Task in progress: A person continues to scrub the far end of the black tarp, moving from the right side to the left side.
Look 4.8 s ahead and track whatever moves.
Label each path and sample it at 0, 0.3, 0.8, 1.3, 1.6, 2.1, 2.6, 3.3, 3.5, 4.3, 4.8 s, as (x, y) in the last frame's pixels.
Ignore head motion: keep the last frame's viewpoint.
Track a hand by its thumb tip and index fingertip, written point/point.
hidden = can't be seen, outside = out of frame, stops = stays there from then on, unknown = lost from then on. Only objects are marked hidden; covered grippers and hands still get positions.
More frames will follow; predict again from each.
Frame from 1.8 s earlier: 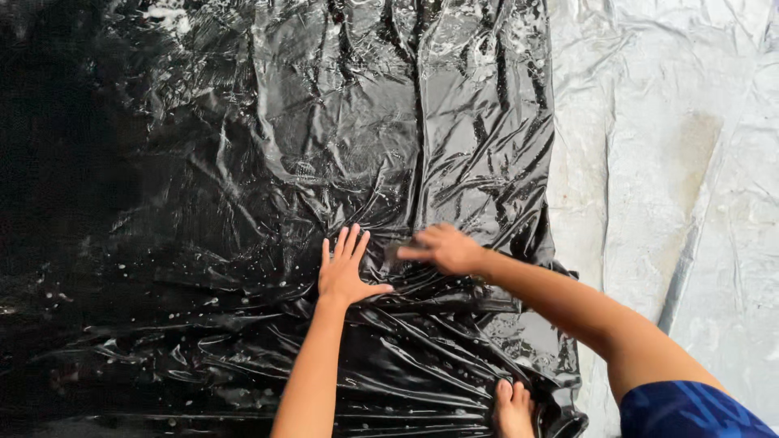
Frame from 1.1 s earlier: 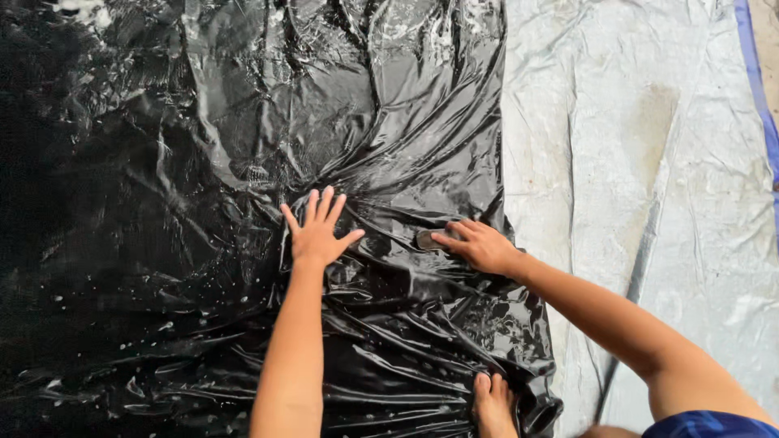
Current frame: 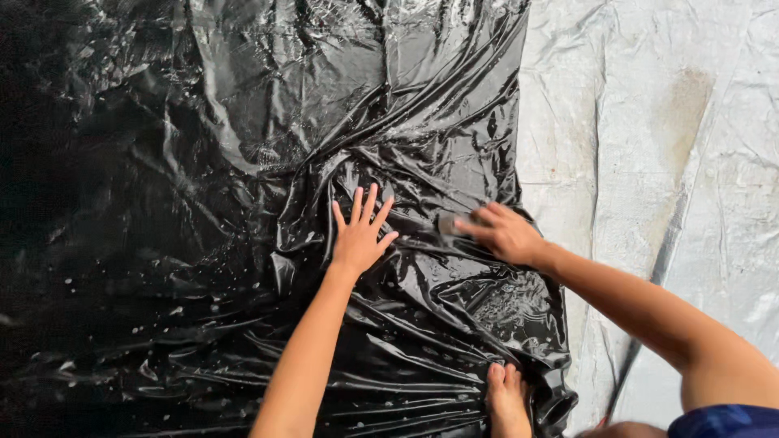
small scrub brush: (463, 225) (485, 173) (379, 220) (377, 242) (382, 243) (432, 252) (427, 258) (420, 270) (427, 287) (461, 245) (471, 263)
black tarp: (274, 189) (274, 189) (274, 189) (274, 189) (274, 189) (274, 189) (274, 189) (274, 189) (274, 189) (274, 189) (280, 258)
left hand: (399, 238)/(393, 204) (378, 281)/(380, 244) (349, 299)/(341, 241) (347, 302)/(350, 245) (349, 299)/(354, 246) (385, 302)/(397, 255) (433, 338)/(408, 300) (417, 343)/(414, 292) (423, 350)/(417, 293) (534, 381)/(532, 337) (501, 424)/(508, 422)
right hand: (473, 241)/(450, 230) (483, 195)/(469, 158) (386, 248)/(375, 209) (382, 268)/(372, 231) (391, 271)/(377, 236) (437, 269)/(426, 247) (434, 277)/(423, 262) (429, 291)/(411, 272) (435, 306)/(418, 288) (470, 259)/(453, 244) (484, 281)/(466, 256)

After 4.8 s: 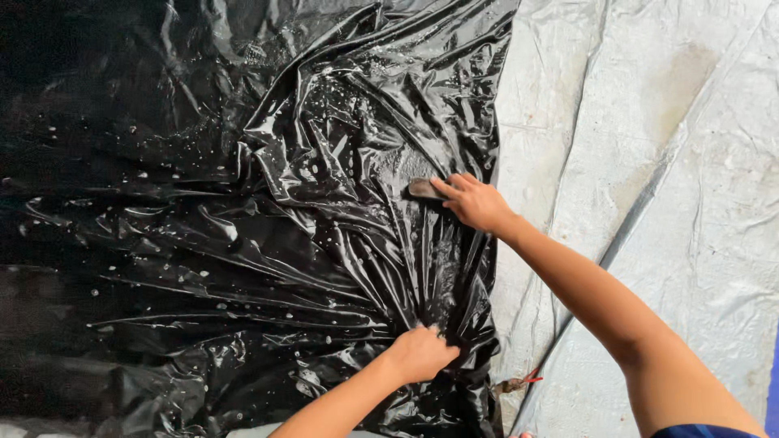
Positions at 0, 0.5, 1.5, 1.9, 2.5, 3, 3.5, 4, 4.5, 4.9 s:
small scrub brush: (433, 190) (428, 193) (458, 189) (384, 264) (339, 149) (331, 142) (337, 112) (327, 108) (244, 133) (267, 112)
black tarp: (250, 152) (238, 153) (238, 153) (238, 153) (238, 153) (228, 163) (221, 165) (181, 172) stops
left hand: (437, 361)/(445, 361) (459, 297)/(449, 274) (398, 356)/(413, 320) (352, 309)/(362, 271) (333, 295)/(328, 257) (293, 288)/(298, 280) (319, 320)/(330, 317) (305, 314)/(292, 278) (276, 282)/(254, 274) (269, 300)/(223, 263)
right hand: (443, 210)/(430, 182) (436, 209)/(424, 186) (458, 204)/(442, 187) (399, 264)/(379, 253) (346, 167)/(329, 143) (339, 164)/(325, 138) (326, 132)/(330, 122) (315, 133)/(315, 111) (258, 160)/(239, 136) (275, 133)/(257, 106)

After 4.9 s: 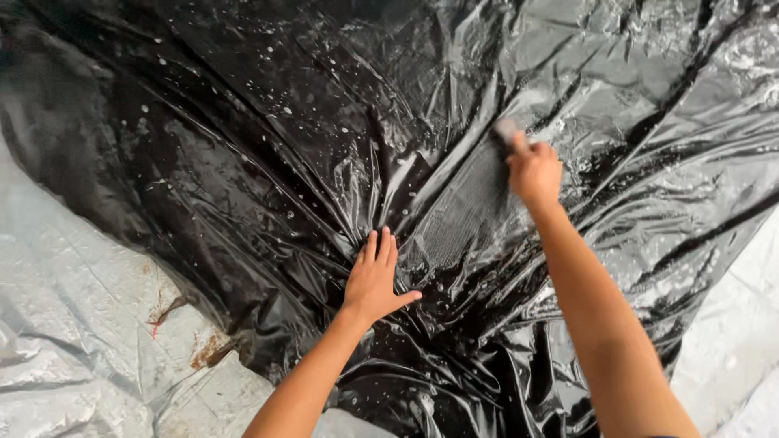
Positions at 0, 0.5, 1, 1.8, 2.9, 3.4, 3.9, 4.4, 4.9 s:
small scrub brush: (514, 139) (496, 158) (564, 195) (521, 208) (513, 222) (457, 232) (437, 197) (428, 165) (448, 144)
black tarp: (408, 140) (408, 140) (408, 140) (408, 140) (422, 190) (398, 175) (377, 169) (372, 171) (368, 83)
left hand: (424, 305)/(394, 247) (423, 306)/(392, 248) (418, 305)/(389, 245) (472, 282)/(471, 253) (380, 406)/(385, 396) (390, 401)/(397, 400) (359, 292)/(363, 289) (343, 277)/(345, 277) (326, 269)/(327, 232)
right hand: (506, 159)/(510, 130) (490, 178)/(495, 152) (553, 219)/(565, 191) (524, 226)/(519, 202) (514, 247)/(514, 215) (464, 253)/(454, 228) (438, 220)/(437, 191) (426, 181)/(424, 156) (440, 166)/(444, 139)

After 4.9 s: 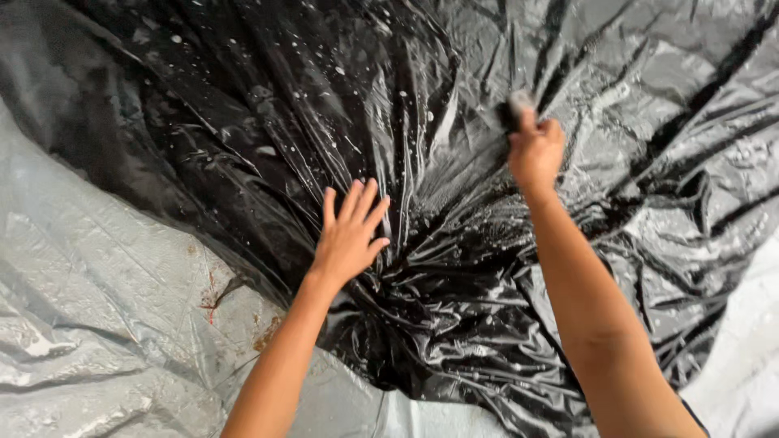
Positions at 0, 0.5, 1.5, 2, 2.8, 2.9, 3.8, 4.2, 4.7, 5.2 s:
small scrub brush: (523, 114) (482, 222) (436, 154) (402, 154) (450, 5) (412, 19) outside (347, 66) outside outside
left hand: (391, 247)/(391, 208) (394, 247)/(410, 199) (422, 254)/(398, 194) (378, 224)/(368, 203) (386, 233)/(353, 191) (387, 232)/(352, 190) (388, 236)/(353, 194) (387, 238)/(354, 197) (337, 148)/(320, 101) (280, 126)/(265, 76)
right hand: (509, 138)/(522, 108) (495, 243)/(460, 222) (424, 150)/(441, 188) (393, 151)/(409, 184) (450, 25)/outside (428, 44)/(433, 48) outside (372, 77)/(376, 81) outside outside

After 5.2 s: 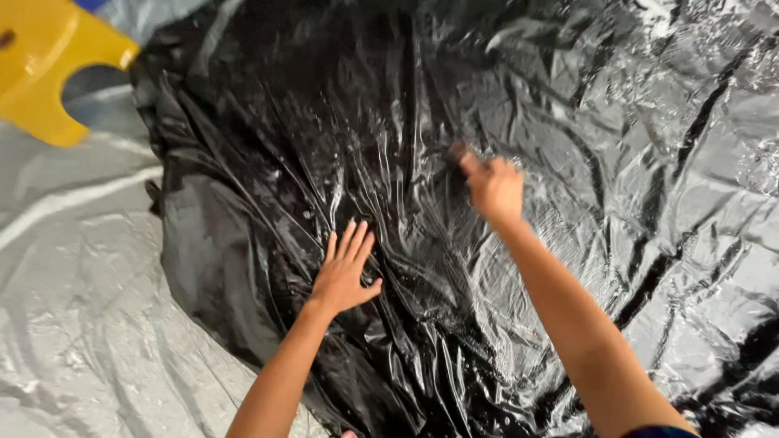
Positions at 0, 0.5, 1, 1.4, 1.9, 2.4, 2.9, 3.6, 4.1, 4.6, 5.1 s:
small scrub brush: (470, 163) (447, 128) (467, 125) (375, 178) (376, 144) (374, 153) (370, 170) (292, 189) (252, 157) (281, 138) (287, 121)
black tarp: (493, 207) (493, 207) (493, 207) (493, 207) (493, 207) (493, 207) (493, 207) (493, 207) (493, 207) (433, 151) (429, 177)
left hand: (382, 289)/(373, 242) (369, 313)/(351, 261) (355, 331)/(320, 274) (350, 307)/(322, 277) (330, 275)/(298, 235) (300, 233)/(290, 206) (293, 227)/(286, 201) (298, 258)/(302, 218) (293, 263)/(301, 219) (215, 170)/(211, 169) (186, 167)/(181, 150)
right hand: (466, 179)/(469, 167) (437, 143)/(446, 119) (461, 142)/(467, 118) (366, 192)/(358, 176) (372, 155)/(370, 131) (374, 176)/(369, 152) (372, 202)/(360, 170) (312, 203)/(289, 198) (257, 161)/(235, 153) (290, 161)/(276, 140) (241, 157)/(239, 137)

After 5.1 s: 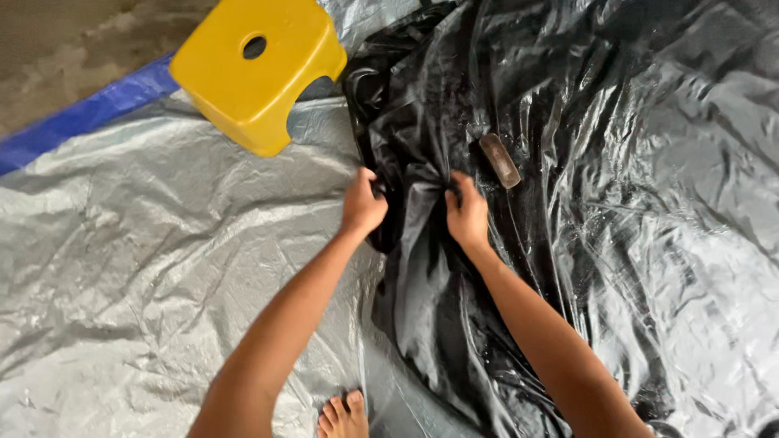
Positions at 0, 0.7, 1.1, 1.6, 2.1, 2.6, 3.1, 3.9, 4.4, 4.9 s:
small scrub brush: (499, 161) (499, 161) (499, 161) (499, 161) (499, 161) (499, 161) (499, 161) (485, 160) (446, 103) (466, 26)
black tarp: (590, 219) (609, 237) (598, 254) (584, 255) (576, 235) (569, 231) (576, 228) (546, 203) stops
left hand: (384, 196)/(378, 177) (381, 200)/(365, 184) (296, 172)/(295, 164) (314, 193)/(324, 168) (265, 173)/(258, 163) (246, 225)/(235, 221) (250, 210)/(231, 191) (363, 202)/(349, 173) (365, 207)/(347, 156) (365, 214)/(348, 157)
right hand: (450, 196)/(452, 175) (379, 227)/(385, 206) (349, 245)/(338, 230) (312, 273)/(300, 253) (307, 268)/(302, 256) (310, 238)/(314, 237) (338, 221)/(345, 210) (484, 181)/(497, 158) (438, 122)/(433, 110) (457, 34)/(466, 34)

